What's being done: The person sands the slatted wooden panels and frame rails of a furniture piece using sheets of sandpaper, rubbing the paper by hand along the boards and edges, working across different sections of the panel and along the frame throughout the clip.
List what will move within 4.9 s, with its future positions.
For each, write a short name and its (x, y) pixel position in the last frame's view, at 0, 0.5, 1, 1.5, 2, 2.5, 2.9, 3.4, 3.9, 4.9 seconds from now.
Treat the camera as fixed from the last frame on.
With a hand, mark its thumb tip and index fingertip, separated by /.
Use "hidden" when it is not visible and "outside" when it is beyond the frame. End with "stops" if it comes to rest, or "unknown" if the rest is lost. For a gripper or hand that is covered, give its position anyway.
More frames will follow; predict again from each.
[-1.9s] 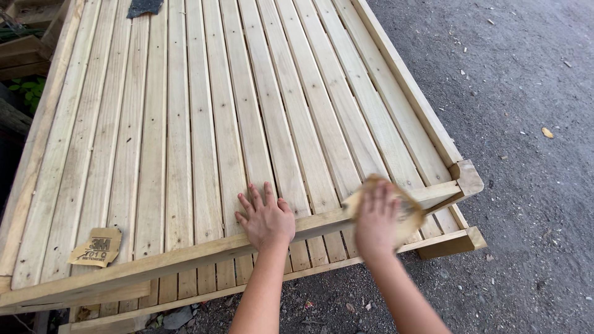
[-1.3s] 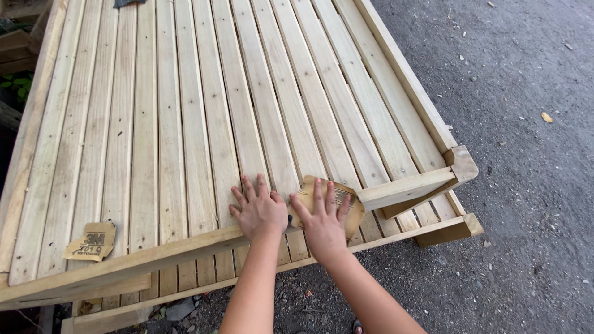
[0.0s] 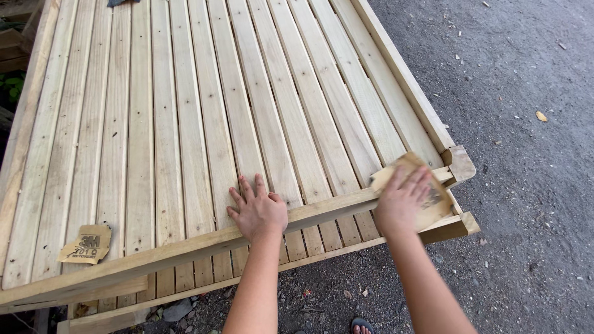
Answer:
large tan 3M sandpaper sheet: (413, 191) (392, 197) (394, 198) (457, 176) (454, 173) (431, 180) (418, 184) (388, 191) (350, 202) (354, 202)
left hand: (270, 194)/(255, 174) (272, 194)/(256, 173) (274, 196)/(256, 175) (314, 177)/(292, 161) (307, 176)/(285, 160) (300, 183)/(283, 165) (290, 183)/(272, 164) stops
right hand: (390, 196)/(404, 162) (375, 209)/(358, 184) (386, 199)/(380, 178) (443, 183)/(443, 147) (437, 183)/(429, 151) (390, 192)/(396, 159) (379, 201)/(395, 166) (369, 205)/(371, 167) (342, 209)/(323, 183) (337, 214)/(335, 182)

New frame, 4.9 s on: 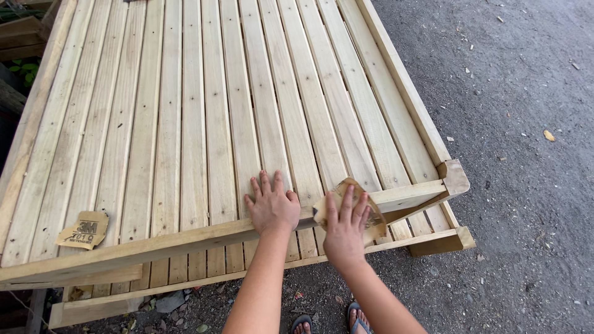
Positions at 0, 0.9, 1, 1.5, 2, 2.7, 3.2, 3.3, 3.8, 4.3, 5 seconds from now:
large tan 3M sandpaper sheet: (351, 212) (436, 204) (404, 211) (377, 219) (363, 221) (432, 209) (441, 210) (401, 216) (422, 213) (420, 204) (402, 215)
right hand: (333, 221)/(333, 190) (402, 201)/(411, 171) (363, 206)/(371, 184) (355, 222)/(356, 189) (345, 224)/(346, 192) (386, 214)/(410, 178) (411, 201)/(423, 173) (366, 206)/(378, 183) (387, 204)/(402, 184) (402, 208)/(417, 180) (372, 205)/(385, 177)

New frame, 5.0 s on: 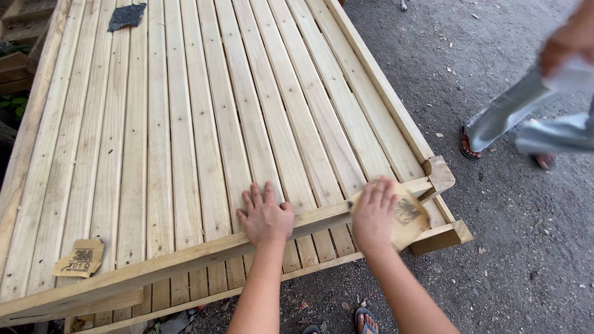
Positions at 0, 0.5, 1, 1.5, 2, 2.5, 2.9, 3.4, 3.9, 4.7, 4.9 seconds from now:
large tan 3M sandpaper sheet: (394, 213) (417, 209) (428, 204) (417, 211) (384, 217) (353, 224) (372, 218) (417, 211) (416, 208) (343, 224) (401, 204)
right hand: (364, 206)/(374, 177) (387, 196)/(405, 169) (393, 193)/(405, 168) (377, 217)/(394, 182) (364, 221)/(358, 188) (332, 230)/(328, 201) (341, 220)/(345, 194) (379, 197)/(401, 173) (393, 200)/(410, 168) (330, 231)/(320, 198) (379, 207)/(378, 171)

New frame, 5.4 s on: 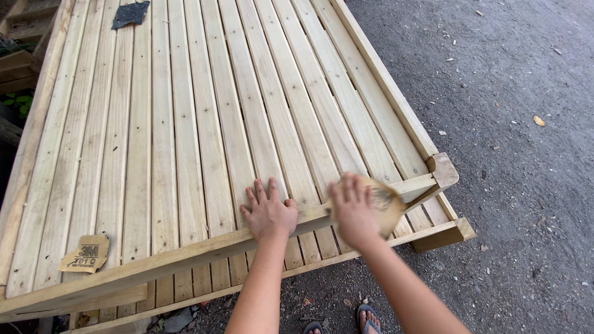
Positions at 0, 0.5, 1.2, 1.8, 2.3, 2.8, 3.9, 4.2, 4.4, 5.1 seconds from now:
large tan 3M sandpaper sheet: (369, 210) (345, 213) (423, 207) (439, 189) (445, 197) (449, 180) (450, 197) (449, 176) (435, 193) (424, 195)
left hand: (286, 201)/(269, 177) (285, 201)/(268, 177) (285, 200)/(268, 176) (284, 200)/(267, 176) (288, 195)/(269, 175) (313, 189)/(295, 169) stops
right hand: (341, 206)/(331, 175) (324, 214)/(319, 181) (402, 198)/(407, 167) (406, 189)/(410, 162) (414, 191)/(417, 158) (428, 192)/(418, 161) (421, 200)/(422, 170) (429, 189)/(419, 159) (413, 195)/(410, 166) (397, 195)/(388, 167)

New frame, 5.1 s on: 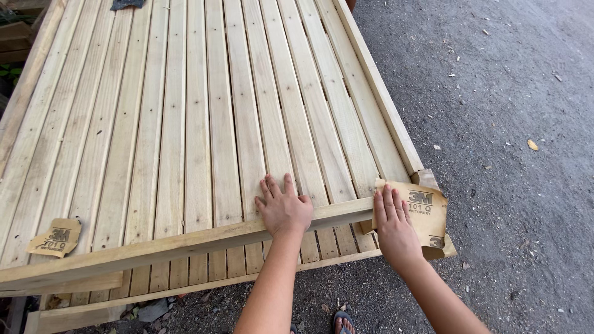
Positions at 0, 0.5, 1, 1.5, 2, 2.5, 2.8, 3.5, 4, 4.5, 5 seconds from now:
large tan 3M sandpaper sheet: (410, 214) (396, 201) (380, 216) (341, 209) (404, 211) (424, 204) (309, 215) (333, 217) (304, 214) (342, 208) (394, 212)
left hand: (299, 195)/(284, 172) (299, 195)/(284, 172) (301, 195)/(285, 173) (256, 199)/(241, 181) stops
right hand: (384, 211)/(378, 182) (373, 212)/(367, 183) (348, 215)/(347, 185) (306, 223)/(300, 191) (367, 211)/(381, 172) (394, 201)/(396, 164) (292, 228)/(276, 194) (305, 227)/(307, 190) (284, 224)/(278, 192) (326, 219)/(317, 185) (358, 216)/(364, 190)

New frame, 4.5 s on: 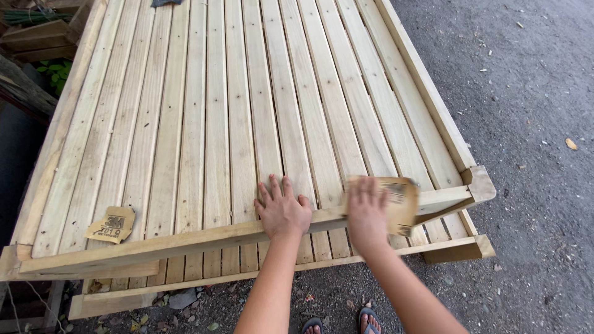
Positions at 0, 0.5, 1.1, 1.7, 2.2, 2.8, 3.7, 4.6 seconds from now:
large tan 3M sandpaper sheet: (381, 205) (437, 210) (445, 206) (457, 205) (367, 199) (345, 203) (407, 191) (291, 208)
left hand: (299, 196)/(282, 175) (298, 197)/(282, 175) (298, 197)/(282, 175) (297, 199)/(281, 174) (297, 198)/(281, 173) (295, 197)/(280, 172) (296, 194)/(281, 172) (233, 202)/(225, 179)
right hand: (365, 216)/(355, 181) (397, 214)/(403, 187) (415, 203)/(419, 188) (414, 213)/(415, 176) (367, 213)/(352, 191) (347, 220)/(333, 205) (398, 213)/(394, 193) (291, 226)/(277, 208)

